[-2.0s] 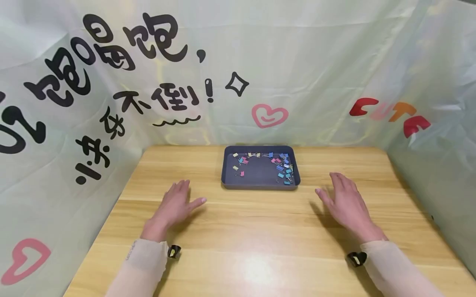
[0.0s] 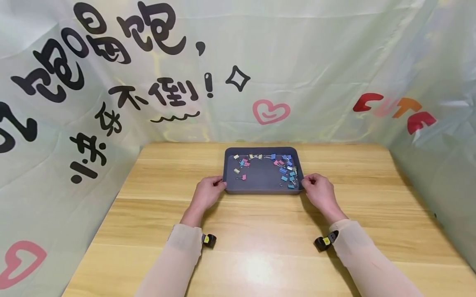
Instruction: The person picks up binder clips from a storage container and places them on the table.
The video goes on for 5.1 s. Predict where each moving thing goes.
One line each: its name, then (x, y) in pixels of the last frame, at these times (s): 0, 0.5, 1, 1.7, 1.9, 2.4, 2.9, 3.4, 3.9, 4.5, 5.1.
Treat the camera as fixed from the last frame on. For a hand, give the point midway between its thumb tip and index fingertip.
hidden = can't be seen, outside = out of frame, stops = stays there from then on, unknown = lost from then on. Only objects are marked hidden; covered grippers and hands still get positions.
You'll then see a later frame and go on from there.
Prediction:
left hand: (228, 180) (228, 180) (225, 176) (225, 175) (226, 173) (226, 174) (226, 174) (226, 174) (237, 165) (247, 175) (241, 166)
right hand: (309, 181) (310, 182) (306, 182) (305, 178) (305, 178) (304, 180) (303, 178) (302, 178) (300, 177) (301, 177) (304, 179)

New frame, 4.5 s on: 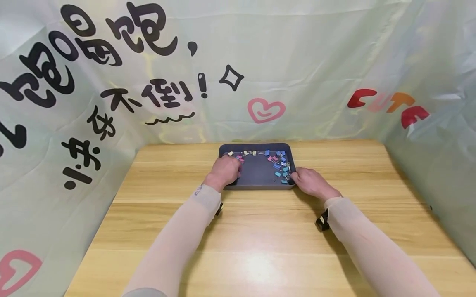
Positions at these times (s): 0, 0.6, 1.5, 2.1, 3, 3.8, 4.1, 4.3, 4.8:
pink binder clip: (239, 174) (239, 174) hidden hidden hidden (218, 196) (214, 197) (211, 198) (205, 200)
left hand: (243, 175) (238, 166) (243, 170) (241, 169) (242, 172) (218, 195) (218, 199) (212, 199) (207, 198)

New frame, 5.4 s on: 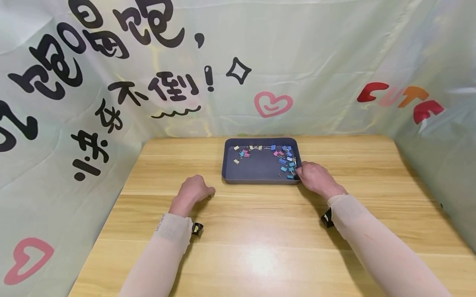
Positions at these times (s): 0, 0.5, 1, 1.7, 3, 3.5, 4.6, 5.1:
pink binder clip: (246, 155) (246, 155) (246, 155) hidden hidden hidden (217, 180) hidden
teal binder clip: (242, 153) (242, 153) (242, 153) hidden hidden (249, 161) stops
left hand: (211, 194) (212, 188) (240, 157) (251, 159) (251, 163) (250, 161) (219, 182) (222, 193)

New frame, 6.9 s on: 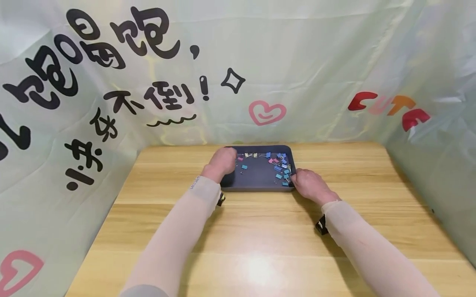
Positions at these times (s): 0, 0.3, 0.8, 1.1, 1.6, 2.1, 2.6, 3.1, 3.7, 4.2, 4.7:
pink binder clip: (240, 159) (240, 159) hidden hidden hidden hidden hidden hidden (212, 194) hidden hidden
left hand: (236, 161) (242, 162) (244, 166) (246, 165) (244, 168) (245, 169) (247, 171) (229, 164) (211, 194) (221, 203) (225, 202)

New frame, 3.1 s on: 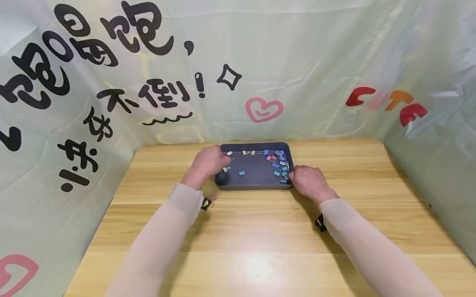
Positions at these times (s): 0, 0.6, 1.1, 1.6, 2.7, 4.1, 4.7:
pink binder clip: hidden (210, 193) hidden hidden (222, 199) hidden hidden
pink binder clip: (269, 158) (269, 158) (269, 158) (269, 158) (269, 158) (270, 159) (258, 165)
left hand: (226, 163) (209, 193) (219, 202) (223, 200) (223, 194) (270, 161) (259, 167)

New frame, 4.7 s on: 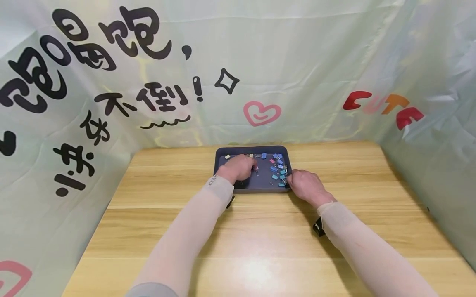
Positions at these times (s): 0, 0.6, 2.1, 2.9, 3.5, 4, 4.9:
pink binder clip: (256, 168) (256, 171) hidden hidden hidden hidden (230, 202)
left hand: (257, 170) (257, 170) (242, 172) (228, 206) (232, 204) (232, 205) (231, 177)

